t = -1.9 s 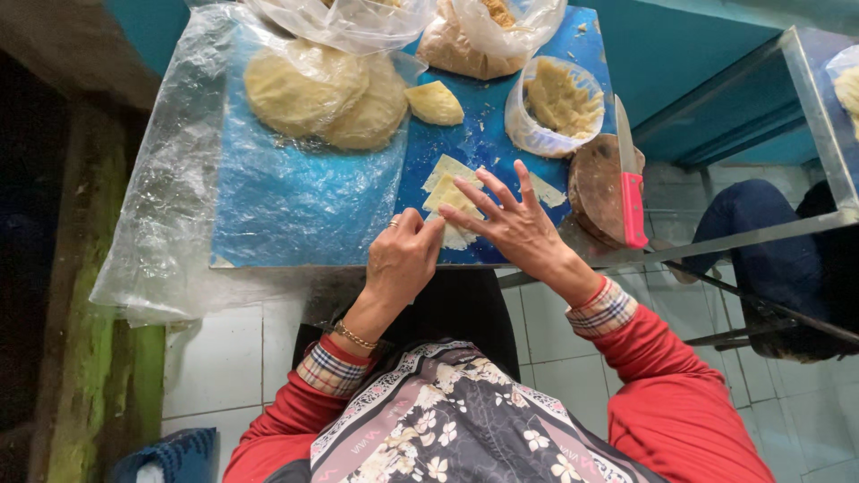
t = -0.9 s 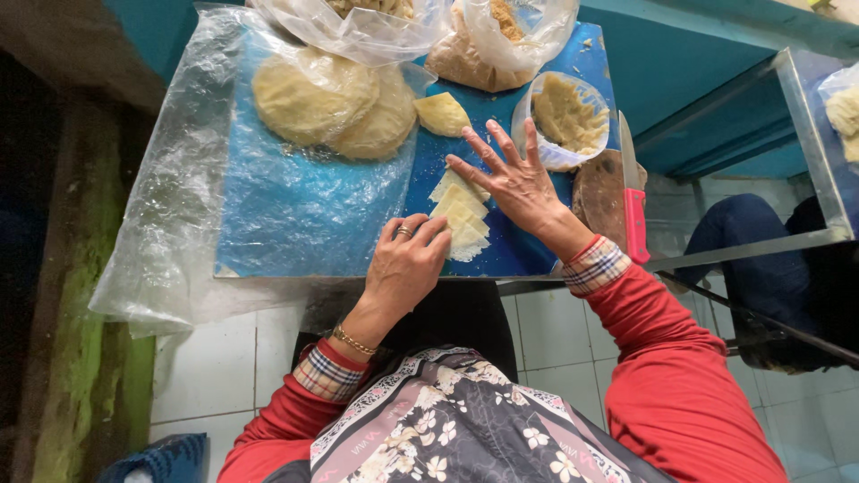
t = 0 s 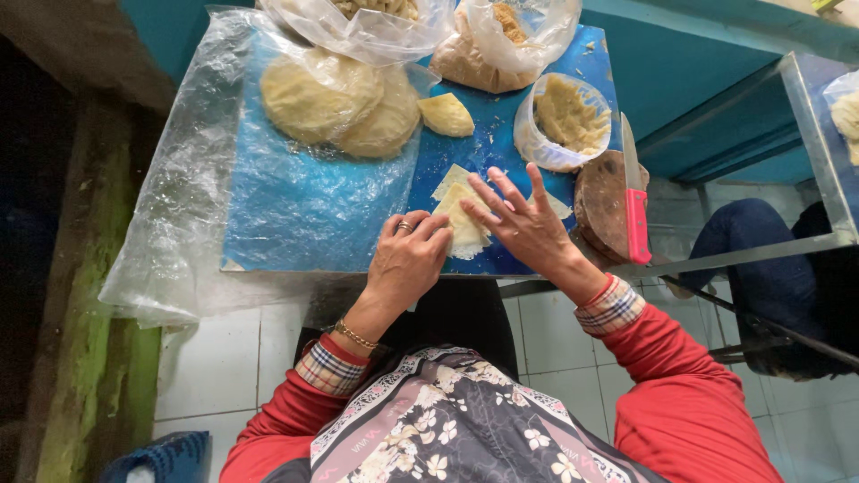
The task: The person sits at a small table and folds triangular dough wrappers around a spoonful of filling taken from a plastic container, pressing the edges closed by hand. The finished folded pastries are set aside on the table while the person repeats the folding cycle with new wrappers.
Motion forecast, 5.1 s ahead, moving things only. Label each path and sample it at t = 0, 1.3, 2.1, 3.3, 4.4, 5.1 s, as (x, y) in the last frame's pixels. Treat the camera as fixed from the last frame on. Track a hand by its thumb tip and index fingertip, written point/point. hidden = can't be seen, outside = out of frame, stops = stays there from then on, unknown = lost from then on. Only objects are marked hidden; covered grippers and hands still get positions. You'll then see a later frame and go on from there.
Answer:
small plastic spoon: hidden hidden hidden (545, 39) (478, 230) (525, 160)
right hand: (492, 215)/(466, 196) (567, 179)/(559, 140) (510, 51)/(518, 43) (571, 29)/(561, 41) (505, 231)/(500, 226) (564, 162)/(554, 164)

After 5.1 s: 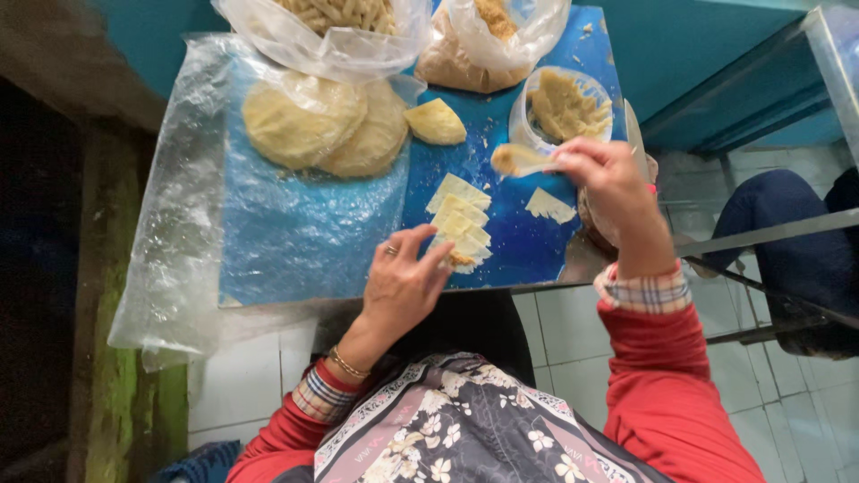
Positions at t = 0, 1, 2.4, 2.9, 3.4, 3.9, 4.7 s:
triangular dough wrapper: (464, 260) (460, 257) (463, 259) (459, 251) (457, 242) (454, 237) (456, 233)
left hand: (445, 269)/(448, 245) (436, 261)/(428, 258) (453, 266)/(452, 257) (454, 257)/(452, 255) (451, 237)/(443, 230) (450, 240)/(445, 241) (446, 234)/(441, 237)
right hand: (565, 160)/(556, 163) (489, 256)/(492, 248) (469, 269)/(472, 249) (465, 251)/(468, 246) (464, 253)/(464, 244) (461, 241)/(464, 233) (465, 239)/(464, 229)

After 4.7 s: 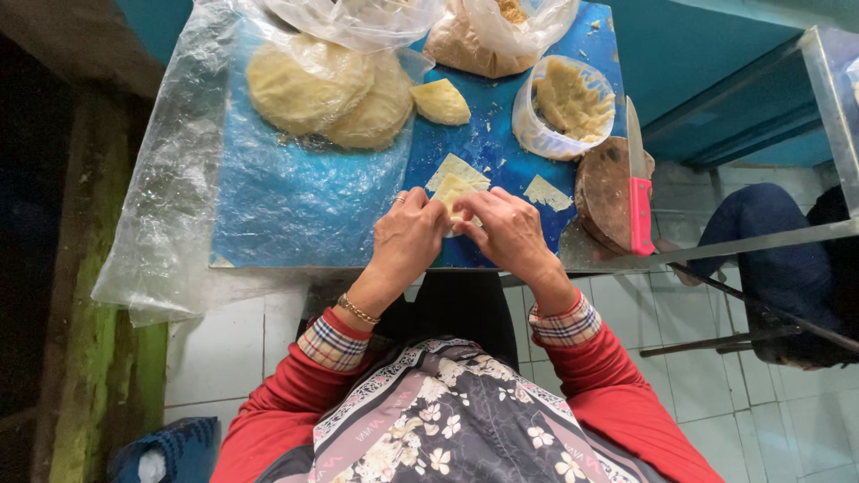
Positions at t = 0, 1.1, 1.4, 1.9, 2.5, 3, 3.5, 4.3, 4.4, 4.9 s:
small plastic spoon: hidden hidden hidden hidden hidden hidden outside (485, 180) (485, 183) (496, 198)
triangular dough wrapper: (454, 213) (452, 201) (454, 200) (457, 190) hidden hidden hidden hidden hidden hidden
triangular dough wrapper: (460, 219) (460, 219) (460, 219) (460, 219) (460, 219) (460, 219) (460, 219) (443, 210) (442, 211) (445, 219)
left hand: (443, 216)/(437, 218) (444, 210)/(439, 207) (446, 200)/(438, 199) (443, 221)/(441, 202) (443, 225)/(439, 220) (447, 227)/(441, 224) (445, 225)/(439, 222) (417, 218)/(422, 201) (416, 218)/(423, 195) (465, 253)/(460, 232)
right hand: (461, 221)/(461, 211) (462, 208)/(460, 198) (456, 206)/(457, 193) (466, 190)/(467, 184) outside (517, 27)/(521, 30) outside/(527, 0) (515, 181)/(513, 179) (515, 188)/(513, 186) (522, 205)/(521, 204)

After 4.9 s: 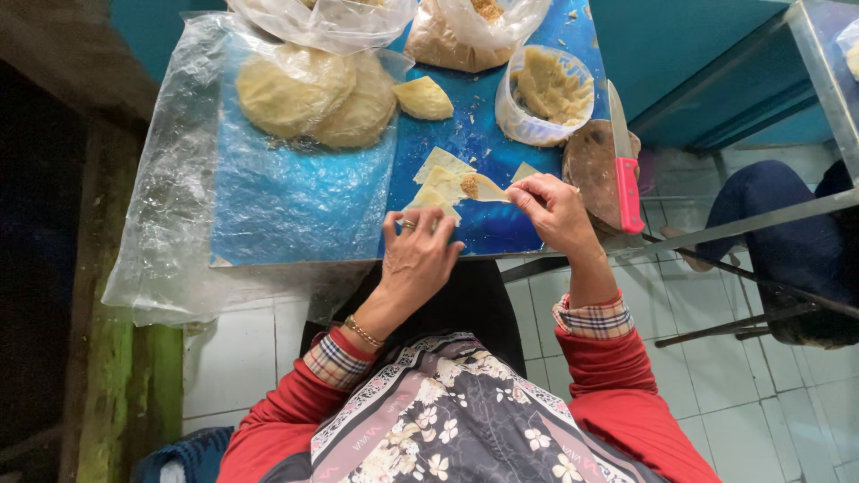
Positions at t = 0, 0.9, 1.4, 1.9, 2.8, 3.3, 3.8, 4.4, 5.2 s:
small plastic spoon: (487, 189) (463, 213) (481, 200) (532, 18) hidden hidden hidden hidden hidden
triangular dough wrapper: (438, 212) (455, 226) (448, 226) stops
left hand: (460, 245)/(453, 225) (436, 241)/(446, 216) (421, 233)/(426, 218) (424, 235)/(422, 223) (424, 235)/(417, 231) (426, 232)/(419, 229) (440, 238)/(434, 232) (439, 242)/(438, 238) (439, 240)/(439, 239)
right hand: (512, 194)/(512, 193) (492, 213)/(484, 207) (507, 200)/(505, 198) (559, 24)/(557, 31) (471, 233)/(477, 227) (467, 228)/(473, 225) (450, 246)/(453, 225) (452, 236)/(452, 232) (449, 235)/(454, 228)

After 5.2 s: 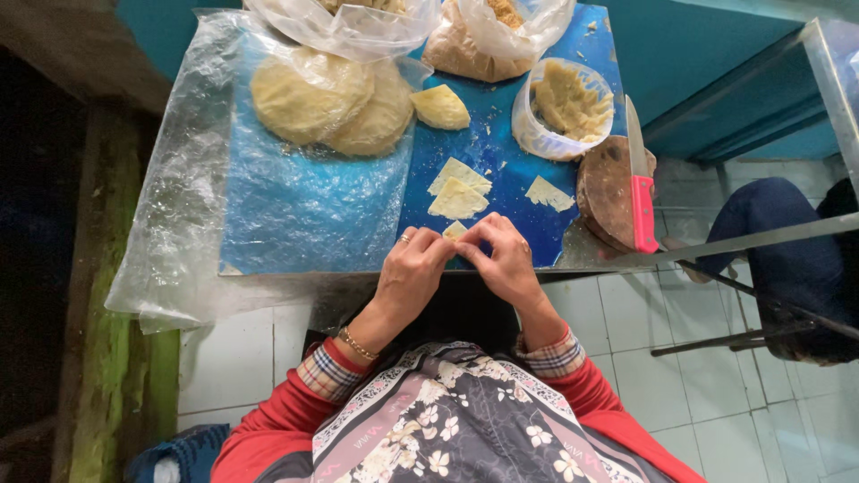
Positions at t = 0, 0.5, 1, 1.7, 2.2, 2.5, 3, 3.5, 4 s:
triangular dough wrapper: (455, 232) (456, 234) (454, 231) (454, 235) (457, 233) (454, 229) (437, 205) hidden hidden
left hand: (449, 251)/(449, 250) (448, 244)/(444, 244) (443, 249)/(444, 245) (441, 248)/(446, 246) (448, 242)/(449, 235) (448, 234)/(442, 231) (440, 215)/(439, 229) (446, 223)/(441, 228) (455, 236)/(447, 219)
right hand: (458, 245)/(463, 239) (457, 249)/(458, 239) (458, 249)/(459, 241) (460, 252)/(465, 242) (461, 244)/(461, 233) (455, 244)/(459, 221) (451, 221)/(442, 203) outside (524, 26)/(525, 26)

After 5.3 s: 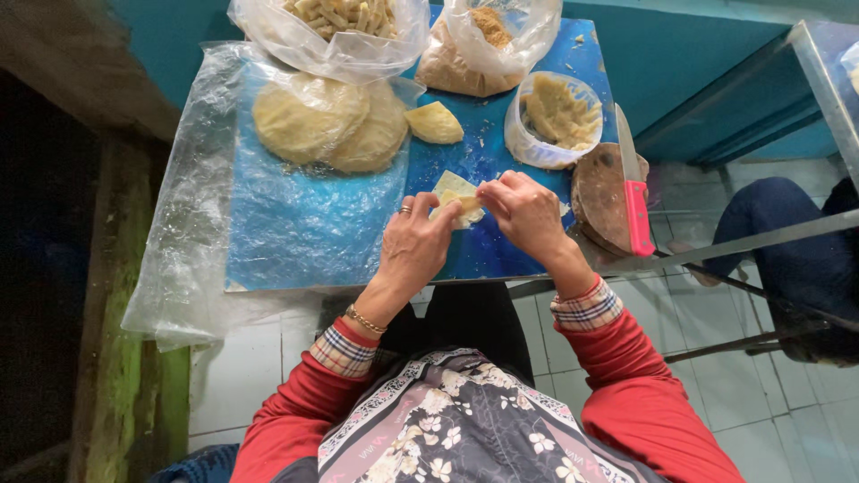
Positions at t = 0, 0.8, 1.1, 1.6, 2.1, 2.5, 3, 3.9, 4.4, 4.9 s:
small plastic spoon: (471, 203) (497, 164) (522, 32) hidden hidden hidden hidden hidden hidden hidden
triangular dough wrapper: (463, 215) (463, 215) (463, 215) (463, 215) (453, 210) (451, 210) (454, 207) (453, 226) stops
left hand: (449, 226)/(456, 206) (433, 231)/(434, 212) (434, 231)/(425, 221) (436, 225)/(427, 219) (436, 217)/(430, 215) (435, 220)/(427, 217) (449, 222)/(445, 218) (444, 235)/(441, 234) (445, 240)/(442, 237) (446, 244)/(446, 235)
right hand: (482, 197)/(483, 194) (515, 155)/(516, 153) (543, 26)/(546, 24) (492, 178)/(497, 179) (469, 216)/(476, 210) (463, 227)/(463, 215) (456, 229)/(460, 215) (455, 244)/(458, 237) (455, 237)/(461, 228) (454, 234)/(456, 228)

